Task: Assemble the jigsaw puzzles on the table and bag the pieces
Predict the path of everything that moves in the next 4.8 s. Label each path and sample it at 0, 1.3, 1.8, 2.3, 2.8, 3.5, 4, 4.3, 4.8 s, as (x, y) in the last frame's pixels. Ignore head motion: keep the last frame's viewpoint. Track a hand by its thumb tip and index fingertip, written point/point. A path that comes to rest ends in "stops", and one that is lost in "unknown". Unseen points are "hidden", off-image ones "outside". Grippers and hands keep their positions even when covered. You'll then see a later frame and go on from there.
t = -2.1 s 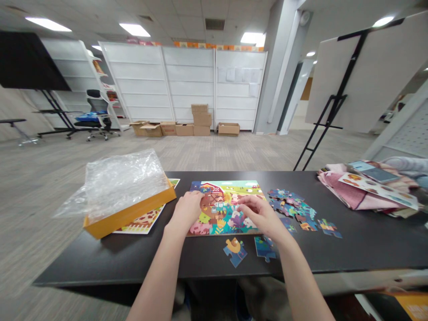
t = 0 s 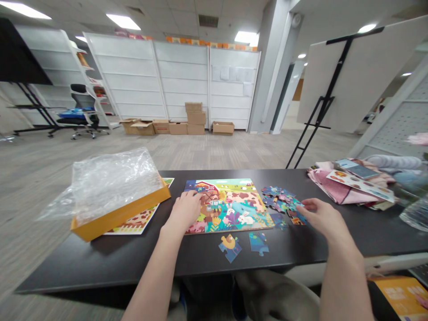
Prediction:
blue puzzle piece with orange crescent figure: (230, 247) (230, 250) (223, 231) (219, 200) (222, 200) (224, 203) (216, 199) (216, 203) (214, 208)
blue puzzle piece with orange and teal pattern: (298, 218) (258, 203) (247, 205) (227, 209) (227, 213) (231, 212) (233, 201) (229, 204) (222, 214)
left hand: (199, 200)/(202, 197) (226, 266)/(229, 242) (226, 242)/(229, 227) (221, 198)/(217, 196) (224, 197)/(220, 195) (233, 217)/(226, 198) (220, 203)/(215, 196) (220, 201)/(215, 193) (220, 197)/(213, 195)
right hand: (296, 206)/(301, 207) (261, 207)/(257, 198) (246, 206)/(246, 202) (226, 209)/(229, 204) (227, 213)/(229, 207) (230, 205)/(233, 207) (240, 198)/(241, 202) (234, 200)/(235, 205) (227, 209)/(232, 216)

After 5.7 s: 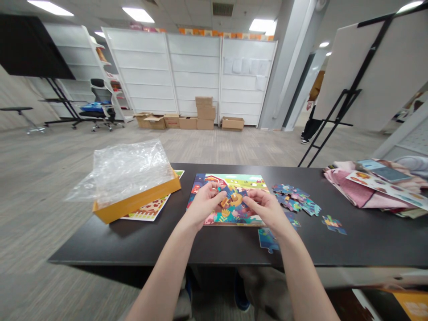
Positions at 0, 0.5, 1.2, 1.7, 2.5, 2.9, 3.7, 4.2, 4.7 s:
blue puzzle piece with orange crescent figure: (225, 200) (226, 198) (227, 202) (226, 204) (242, 197) (241, 199) (237, 193) (231, 189) (192, 180)
blue puzzle piece with orange and teal pattern: (237, 198) (241, 195) (244, 202) (243, 204) (252, 209) (252, 210) (246, 204) (241, 200) (247, 196)
left hand: (232, 192)/(222, 189) (236, 199)/(229, 191) (236, 202)/(235, 192) (232, 197)/(232, 187) (250, 220)/(247, 207) (250, 225)/(245, 203) (247, 197)/(242, 201) (238, 193)/(235, 198) (201, 183)/(190, 173)
right hand: (242, 199)/(245, 201) (247, 193)/(249, 194) (246, 195)/(246, 193) (245, 197)/(244, 190) (248, 192)/(251, 189) (248, 193)/(250, 189) (247, 194)/(246, 193) (245, 200)/(246, 196) (250, 197)/(251, 194)

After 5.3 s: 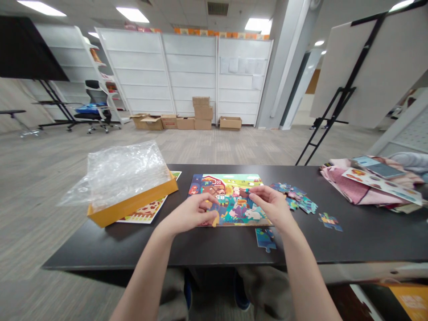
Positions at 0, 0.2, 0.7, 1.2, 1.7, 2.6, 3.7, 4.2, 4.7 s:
blue puzzle piece with orange crescent figure: (213, 212) (234, 237) (233, 239) (231, 239) (231, 239) (231, 239) (231, 239) (232, 241) (233, 246)
blue puzzle piece with orange and teal pattern: (246, 195) (247, 196) (245, 195) (235, 201) (209, 189) (218, 195) hidden hidden hidden
left hand: (220, 216)/(219, 208) (231, 236)/(233, 227) (234, 239)/(231, 231) (234, 214)/(237, 196) (210, 193)/(210, 177) (216, 198)/(220, 189) (225, 225)/(224, 220) (230, 255)/(227, 235) (229, 252)/(229, 240)
right hand: (248, 196)/(250, 193) (249, 195)/(250, 193) (248, 195)/(249, 193) (240, 199)/(241, 198) (242, 194)/(242, 194) (242, 197)/(243, 197) (246, 199)/(245, 200) stops

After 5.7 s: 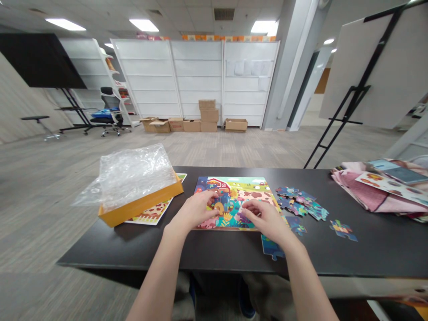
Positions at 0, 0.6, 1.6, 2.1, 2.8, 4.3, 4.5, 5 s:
blue puzzle piece with orange crescent figure: (220, 205) (225, 207) (235, 213) (218, 188) (218, 185) (214, 183) stops
dark blue puzzle piece with small colorful spots: hidden hidden hidden hidden hidden (268, 198) (242, 207) (235, 206)
left hand: (217, 211)/(220, 199) (220, 205)/(227, 198) (234, 224)/(239, 202) (218, 191)/(217, 184) (221, 183)/(221, 181) (227, 210)/(228, 203) (236, 217)/(236, 195) (233, 210)/(235, 200)
right hand: (243, 210)/(242, 213) (241, 209)/(240, 209) (244, 207)/(242, 206) (251, 203)/(249, 204) (266, 200)/(262, 201) (262, 205)/(263, 192) (246, 212)/(243, 196) (243, 211)/(240, 199)

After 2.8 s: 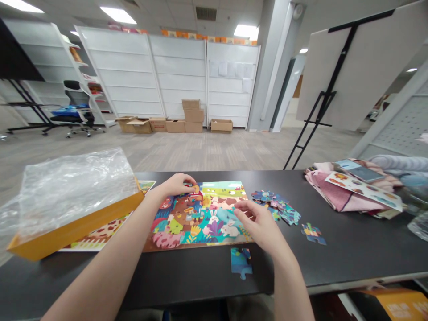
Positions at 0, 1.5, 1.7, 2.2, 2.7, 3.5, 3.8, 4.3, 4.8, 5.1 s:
dark blue puzzle piece with small colorful spots: hidden (236, 209) (205, 222) (195, 223) (193, 228) (178, 221) (183, 217) (198, 199) stops
left hand: (195, 190)/(196, 187) (193, 224)/(197, 215) (202, 233)/(206, 205) (197, 225)/(202, 212) (196, 230)/(198, 214) (178, 216)/(180, 217) (175, 209)/(183, 206) (176, 218)/(181, 218) (179, 219)/(180, 214) (187, 216)/(187, 206)
right hand: (237, 210)/(235, 210) (233, 215)/(236, 200) (214, 225)/(213, 206) (210, 225)/(210, 209) (209, 221)/(209, 212) (196, 223)/(195, 217) (199, 216)/(199, 208) (200, 194)/(199, 189) (200, 196)/(200, 193) (205, 190)/(199, 189)

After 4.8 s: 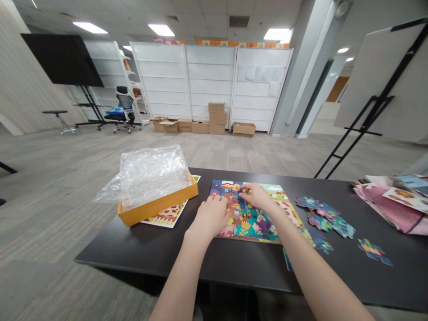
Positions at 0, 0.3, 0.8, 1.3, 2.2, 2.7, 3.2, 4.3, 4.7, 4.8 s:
left hand: (228, 212)/(226, 207) (234, 210)/(232, 202) (241, 211)/(237, 198) stops
right hand: (240, 194)/(239, 191) (245, 189)/(238, 187) (246, 190)/(240, 187) (248, 194)/(237, 187) (241, 194)/(236, 191) (252, 186)/(243, 183) (250, 188)/(245, 188) (250, 188)/(248, 190) (291, 182)/(289, 180) (314, 195)/(311, 195)

